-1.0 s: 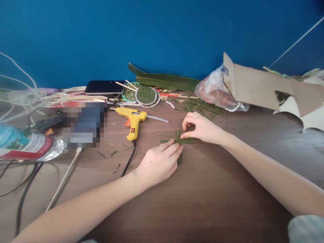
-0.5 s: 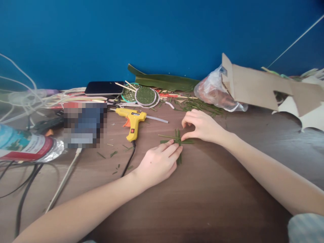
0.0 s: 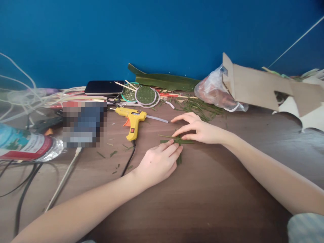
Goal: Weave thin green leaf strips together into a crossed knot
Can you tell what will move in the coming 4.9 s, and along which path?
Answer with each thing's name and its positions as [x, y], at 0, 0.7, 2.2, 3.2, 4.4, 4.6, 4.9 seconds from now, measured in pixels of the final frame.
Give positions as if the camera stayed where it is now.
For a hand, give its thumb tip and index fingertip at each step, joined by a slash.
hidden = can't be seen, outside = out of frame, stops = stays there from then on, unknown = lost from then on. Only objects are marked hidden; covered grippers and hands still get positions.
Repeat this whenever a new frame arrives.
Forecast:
right hand: [182, 138]/[174, 138] [181, 138]/[173, 140] [182, 139]/[173, 140] [202, 109]/[198, 109] [200, 108]/[199, 107] [202, 107]/[200, 108] [205, 105]/[202, 104]

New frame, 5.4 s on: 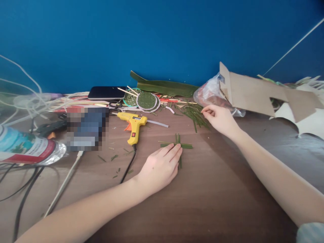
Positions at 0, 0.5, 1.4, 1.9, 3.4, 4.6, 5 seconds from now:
right hand: [203, 114]/[202, 115] [202, 116]/[205, 119] [206, 115]/[205, 106] [197, 118]/[192, 118] [204, 108]/[207, 107] [206, 105]/[208, 108] [201, 110]/[206, 110]

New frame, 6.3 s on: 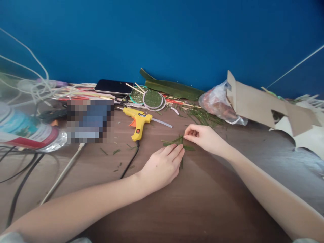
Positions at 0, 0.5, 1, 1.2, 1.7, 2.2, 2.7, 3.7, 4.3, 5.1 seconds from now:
thin green leaf strip: [178, 139] [176, 133] [177, 133] [180, 132] [179, 135] [177, 139] stops
right hand: [185, 136]/[187, 138] [183, 136]/[182, 136] [184, 136]/[187, 139] [185, 136]/[187, 137] [183, 137]/[185, 138] [185, 141]/[186, 143] [181, 138]/[182, 138] [186, 141]/[180, 139] [181, 140]/[182, 143] [183, 139]/[187, 140]

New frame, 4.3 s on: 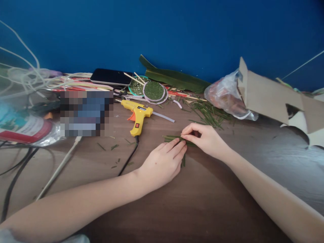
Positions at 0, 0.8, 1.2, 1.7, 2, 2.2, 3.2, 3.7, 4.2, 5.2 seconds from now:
left hand: [181, 160]/[187, 148] [180, 160]/[187, 148] [181, 160]/[187, 148] [179, 159]/[186, 147] [180, 159]/[187, 148] [180, 159]/[187, 149] [184, 160]/[190, 143] [182, 159]/[190, 141] [183, 159]/[190, 143] [182, 159]/[188, 144]
right hand: [184, 136]/[185, 139] [186, 135]/[190, 136] [185, 137]/[190, 134] [185, 138]/[189, 134] [191, 139]/[195, 139] [192, 142]/[197, 142] [184, 135]/[188, 139] [189, 131]/[189, 135] [191, 136]/[191, 136] [189, 135]/[190, 133]

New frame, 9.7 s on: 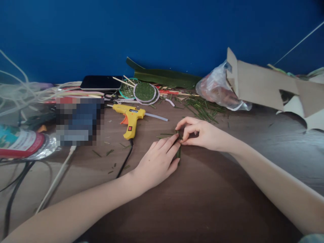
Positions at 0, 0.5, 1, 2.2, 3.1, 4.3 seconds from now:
right hand: [183, 143]/[187, 145] [185, 139]/[187, 142] [184, 141]/[188, 143] [183, 127]/[181, 126] [184, 147]/[179, 135] [181, 146]/[177, 136]

